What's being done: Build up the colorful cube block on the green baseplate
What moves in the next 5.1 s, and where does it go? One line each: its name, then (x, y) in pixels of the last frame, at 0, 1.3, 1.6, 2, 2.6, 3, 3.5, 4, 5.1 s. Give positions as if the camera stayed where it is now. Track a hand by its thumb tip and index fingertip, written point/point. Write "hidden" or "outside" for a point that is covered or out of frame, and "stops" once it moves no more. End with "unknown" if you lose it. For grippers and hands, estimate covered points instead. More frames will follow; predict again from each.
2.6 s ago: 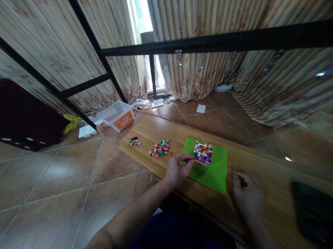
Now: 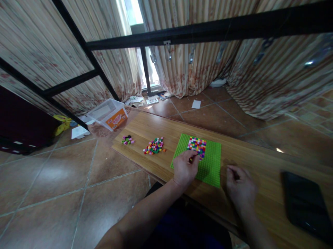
small orange brick: (164, 151) (164, 151) (164, 151) (164, 150) (179, 152) (192, 153) (196, 152) (196, 152) hidden
left hand: (198, 156)/(199, 157) (190, 158)/(193, 154) (161, 157)/(164, 155) (163, 153)/(164, 151) (173, 154)/(175, 155) (191, 155)/(194, 155) (195, 157)/(197, 155) stops

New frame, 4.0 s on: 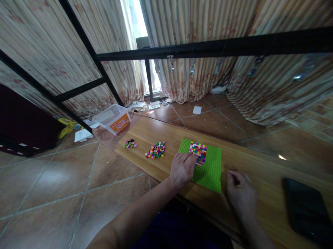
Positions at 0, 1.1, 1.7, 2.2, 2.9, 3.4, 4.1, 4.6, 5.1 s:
left hand: (195, 161)/(198, 159) (194, 161)/(199, 159) (195, 162)/(199, 158) (178, 160)/(181, 156) (194, 167)/(199, 159) (195, 165)/(200, 159) (195, 164)/(201, 159) (168, 163)/(172, 156) (145, 159)/(145, 151)
right hand: (229, 175)/(227, 173) (229, 175)/(228, 174) (229, 175)/(228, 173) (230, 176)/(229, 174) (230, 176)/(229, 174) (230, 176)/(228, 174) (229, 175)/(228, 174) (227, 178)/(226, 175) (210, 197)/(210, 185)

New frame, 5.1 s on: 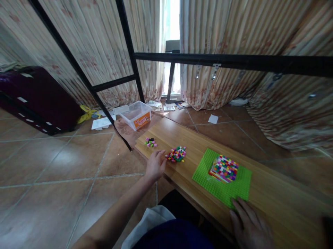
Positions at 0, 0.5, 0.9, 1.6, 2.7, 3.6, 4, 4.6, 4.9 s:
left hand: (165, 160)/(166, 152) (182, 170)/(177, 146) (181, 168)/(176, 146) (179, 162)/(177, 146) (178, 158)/(177, 147) (178, 159)/(177, 148) stops
right hand: (232, 215)/(231, 201) (196, 168)/(193, 163) (186, 150)/(181, 151) (206, 183)/(202, 180) (225, 177)/(221, 173) (225, 179)/(222, 175) (225, 178)/(222, 176) (223, 187)/(221, 180) (193, 178)/(191, 176)

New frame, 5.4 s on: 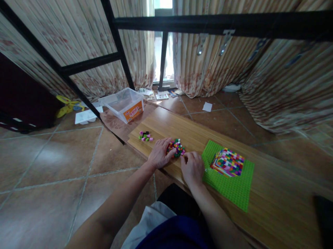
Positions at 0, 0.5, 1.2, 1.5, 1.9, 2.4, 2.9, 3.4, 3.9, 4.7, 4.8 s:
small yellow brick: (183, 156) (200, 170) (225, 164) (225, 164) (226, 164) (226, 165) (226, 165) (226, 164) hidden hidden hidden
right hand: (182, 155)/(183, 157) (201, 172)/(199, 170) (227, 166)/(223, 165) (227, 167)/(222, 165) (227, 167)/(225, 165) (228, 167)/(227, 167) (228, 163)/(228, 165) (229, 167)/(226, 165) (226, 170)/(227, 167) (193, 174)/(189, 168) (191, 162)/(186, 157)

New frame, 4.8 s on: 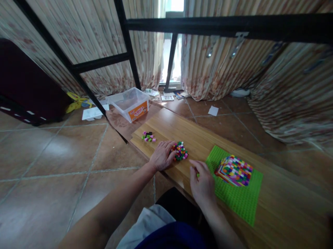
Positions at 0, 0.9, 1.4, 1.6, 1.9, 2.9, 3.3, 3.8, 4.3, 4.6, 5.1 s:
small white brick: hidden hidden hidden (180, 150) (180, 151) (214, 182) (235, 179) (228, 169) stops
left hand: (177, 152)/(178, 144) (170, 152)/(175, 142) (170, 152)/(176, 142) (170, 152)/(175, 143) (170, 152)/(175, 143) (172, 148)/(174, 143) stops
right hand: (193, 167)/(188, 161) (187, 151)/(183, 147) (180, 150)/(180, 149) (181, 150)/(180, 150) (181, 152)/(179, 151) (212, 183)/(211, 180) (236, 184)/(234, 179) (231, 173)/(228, 170) (231, 174)/(229, 172) (230, 176)/(227, 172) (230, 175)/(226, 172)

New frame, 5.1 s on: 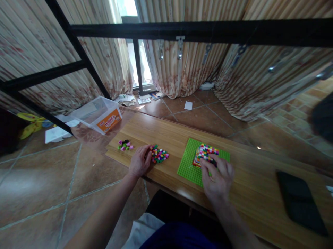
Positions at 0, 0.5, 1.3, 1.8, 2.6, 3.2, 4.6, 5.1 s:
small pink brick: hidden hidden (167, 157) (164, 158) (191, 166) (200, 160) hidden hidden
right hand: (203, 164)/(200, 162) (182, 185)/(176, 180) (167, 158)/(165, 156) (162, 158)/(166, 161) (193, 172)/(190, 169) (201, 162)/(199, 161) (213, 162)/(211, 154) (222, 162)/(222, 156)

